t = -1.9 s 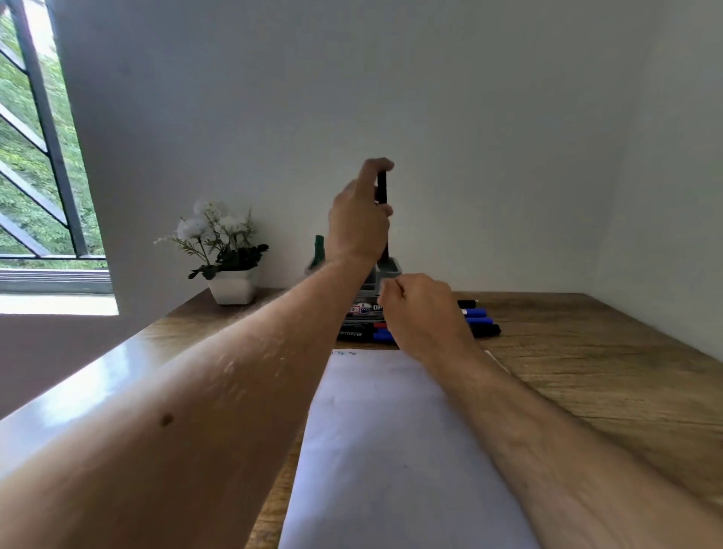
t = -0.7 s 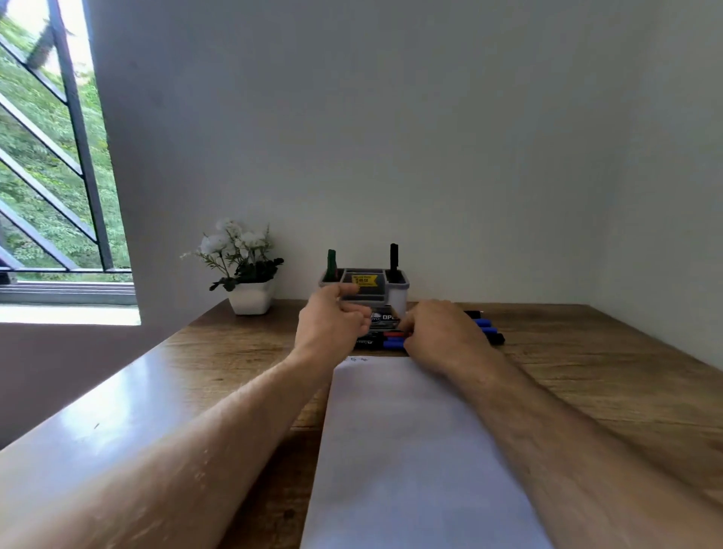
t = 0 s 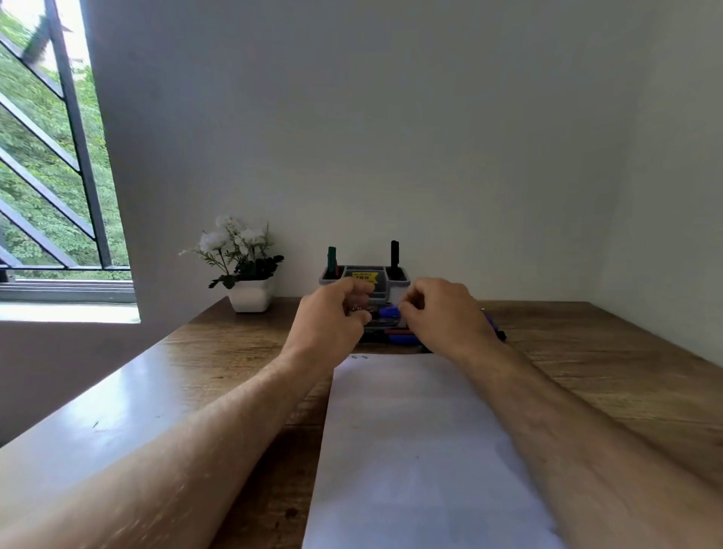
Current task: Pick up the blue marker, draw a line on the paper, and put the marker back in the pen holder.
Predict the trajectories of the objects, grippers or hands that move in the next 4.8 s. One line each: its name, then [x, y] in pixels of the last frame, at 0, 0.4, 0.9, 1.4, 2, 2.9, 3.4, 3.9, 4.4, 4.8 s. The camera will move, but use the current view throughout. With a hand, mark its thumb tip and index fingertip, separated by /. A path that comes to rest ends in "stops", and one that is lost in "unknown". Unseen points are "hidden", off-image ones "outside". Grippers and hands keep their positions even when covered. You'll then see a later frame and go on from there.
blue-capped marker: [368, 314] [377, 278] [412, 278] [392, 291] [426, 328] [409, 314] [407, 315] [406, 314] [410, 311] [417, 294]
left hand: [367, 313]/[370, 284] [375, 291]/[372, 277] [369, 268]/[375, 270] [351, 266]/[361, 268] [331, 293]/[346, 281] [335, 315]/[353, 306] [337, 316]/[358, 310] [338, 311]/[359, 310] [337, 312]/[357, 310] [332, 315]/[353, 309]
right hand: [402, 301]/[399, 304] [409, 256]/[409, 251] [405, 259]/[383, 260] [369, 281]/[375, 298] [410, 295]/[400, 291] [388, 325]/[387, 335] [385, 323]/[386, 335] [382, 322]/[384, 332] [387, 319]/[388, 331] [395, 300]/[388, 304]

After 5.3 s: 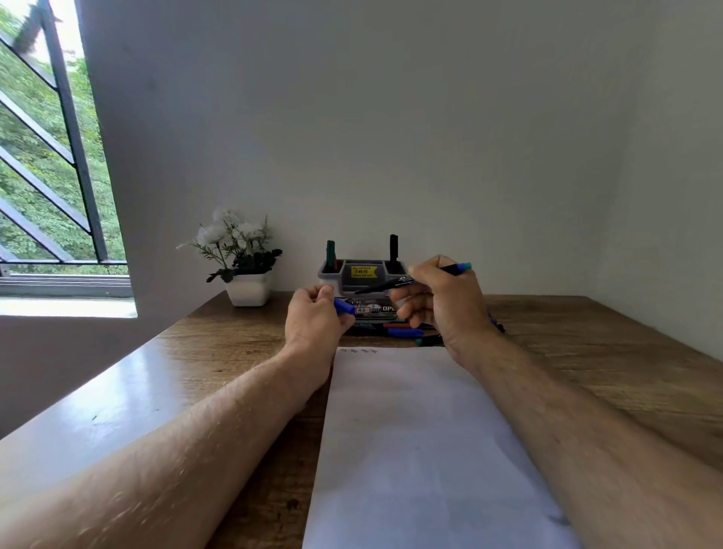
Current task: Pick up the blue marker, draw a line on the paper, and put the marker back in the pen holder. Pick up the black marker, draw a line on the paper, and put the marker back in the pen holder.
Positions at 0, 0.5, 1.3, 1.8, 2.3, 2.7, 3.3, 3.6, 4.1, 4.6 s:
blue-capped marker: [413, 280] [410, 283] [369, 290] [380, 293] [385, 290] [373, 294] [381, 213] [389, 239] [388, 259] [388, 259]
left hand: [327, 287]/[328, 288] [322, 283]/[327, 285] [299, 274]/[304, 278] [324, 269]/[321, 272] [328, 267]/[327, 267] [368, 283]/[329, 259] [382, 209]/[365, 173] [395, 249]/[390, 212] [385, 247]/[375, 220] [384, 317]/[369, 289]
right hand: [409, 270]/[413, 280] [406, 272]/[411, 283] [378, 295]/[376, 281] [374, 293]/[379, 292] [383, 285]/[386, 298] [377, 291]/[383, 309] [414, 260]/[424, 309] [408, 260]/[424, 310] [427, 273]/[427, 296] [444, 326]/[444, 312]

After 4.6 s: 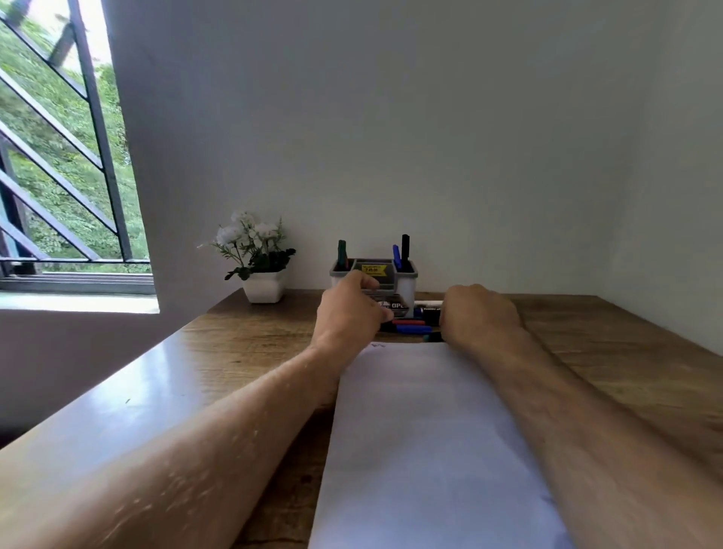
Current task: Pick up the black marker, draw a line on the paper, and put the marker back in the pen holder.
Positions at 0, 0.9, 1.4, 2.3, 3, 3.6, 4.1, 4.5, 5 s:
black marker: [438, 336] [412, 276] [396, 296] [402, 286] [405, 280] [433, 295] [433, 298] [428, 309] [424, 310]
left hand: [392, 313]/[378, 286] [388, 272]/[385, 274] [354, 265]/[355, 263] [370, 256]/[372, 259] [364, 250]/[368, 252] [346, 281]/[357, 271] [359, 320]/[375, 315] [361, 314]/[368, 308] [363, 312]/[371, 310]
right hand: [451, 323]/[451, 310] [430, 250]/[429, 252] [407, 301]/[399, 294] [388, 272]/[392, 307] [387, 267]/[413, 309] [420, 293]/[417, 262] [406, 284]/[402, 308] [399, 320]/[399, 327] [395, 315]/[402, 326]

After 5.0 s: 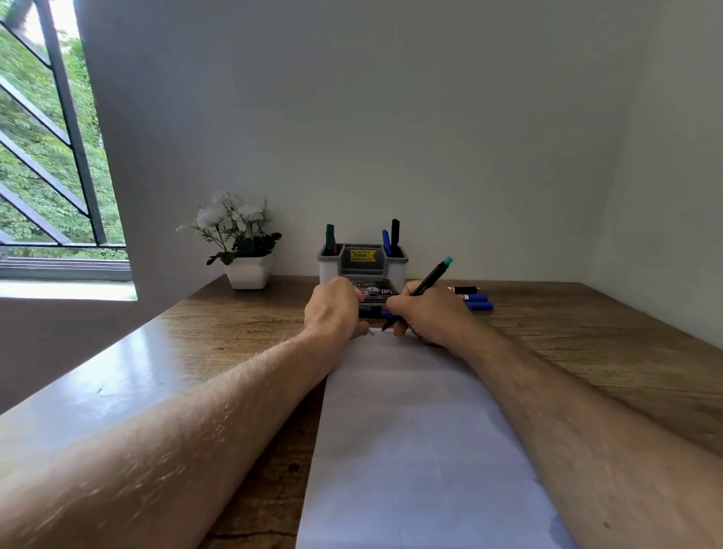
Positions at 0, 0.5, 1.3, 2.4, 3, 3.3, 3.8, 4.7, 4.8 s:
black marker: [417, 293] [418, 292] [425, 280] [414, 265] [391, 264] [385, 268] [395, 264] [353, 240] [332, 220]
left hand: [352, 297]/[361, 296] [353, 296]/[356, 296] [356, 297]/[365, 296] [334, 261]/[343, 265] [333, 249]/[325, 255] [318, 254]/[321, 252] [340, 251]/[343, 254] [345, 239]/[313, 205] [330, 224]/[303, 179]
right hand: [385, 300]/[392, 311] [386, 301]/[393, 312] [395, 289]/[400, 294] [415, 259]/[414, 266] [389, 263]/[379, 260] [386, 272]/[376, 260] [391, 262]/[394, 272] [405, 229]/[406, 266] [414, 230]/[411, 270]

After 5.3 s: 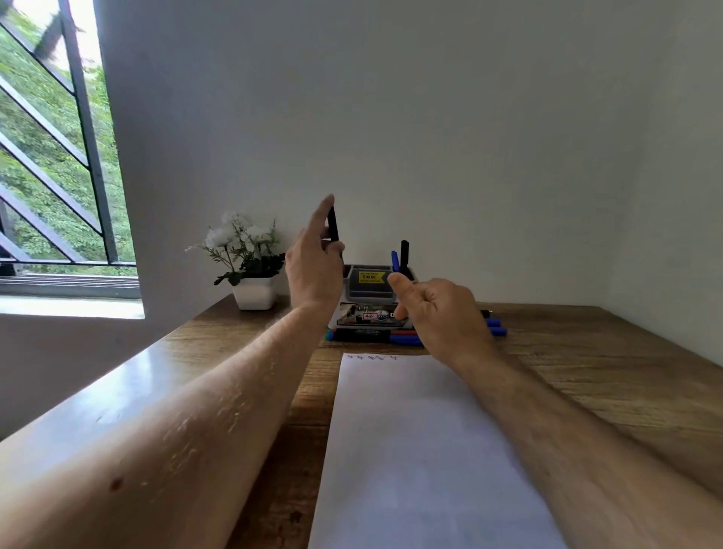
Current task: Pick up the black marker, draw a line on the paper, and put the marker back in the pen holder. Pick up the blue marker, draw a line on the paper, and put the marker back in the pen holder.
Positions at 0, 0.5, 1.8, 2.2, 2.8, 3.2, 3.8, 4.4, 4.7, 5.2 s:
black marker: [334, 235] [344, 260] stops
blue-capped marker: [378, 337] [378, 337] [386, 343] [387, 301] [421, 277] [408, 288] [412, 284] [434, 298] [423, 305] [445, 315]
left hand: [335, 245]/[328, 192] [346, 257]/[334, 240] [373, 318]/[382, 301] [382, 302]/[385, 288] [382, 258]/[383, 273] [365, 247]/[369, 254] [369, 252]/[370, 255] [337, 290]/[353, 277] [355, 309]/[371, 303] [362, 312]/[371, 308]
right hand: [397, 271]/[397, 316] [388, 279]/[401, 322] [416, 340]/[414, 336] [425, 284]/[420, 281] [421, 256]/[398, 263] [383, 277]/[378, 273] [387, 273]/[393, 285] [430, 296]/[418, 272] [411, 318]/[408, 312] [412, 331]/[408, 335]

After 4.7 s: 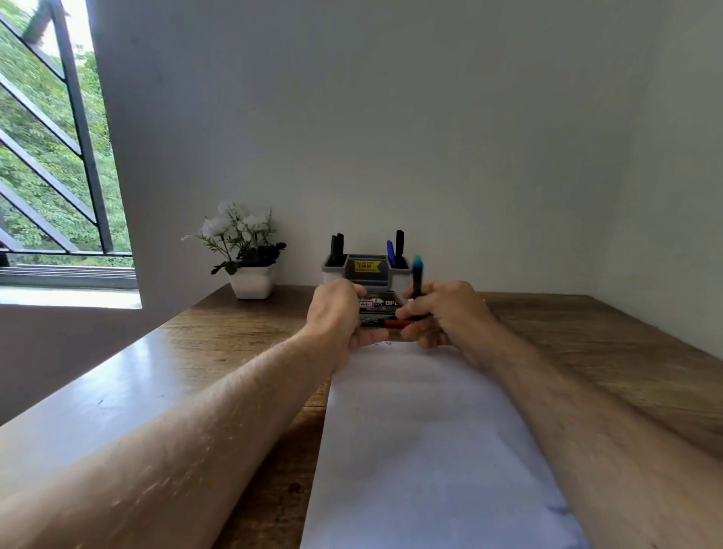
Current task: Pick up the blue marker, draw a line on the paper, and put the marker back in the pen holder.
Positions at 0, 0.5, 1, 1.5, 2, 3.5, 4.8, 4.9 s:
blue-capped marker: [417, 292] [438, 301] [434, 303] [435, 303] [436, 303] [430, 278] [413, 274] [405, 273]
left hand: [351, 296]/[366, 290] [358, 300]/[366, 296] [361, 304]/[369, 299] [365, 302]/[370, 299] [366, 302]/[370, 299] [350, 275]/[349, 266] [352, 265]/[354, 259] [352, 261]/[355, 261]
right hand: [406, 305]/[403, 299] [406, 317]/[403, 322] [402, 313]/[405, 325] [401, 312]/[405, 324] [402, 312]/[408, 323] [419, 267]/[407, 273] [407, 266]/[408, 270] [401, 273]/[398, 267]

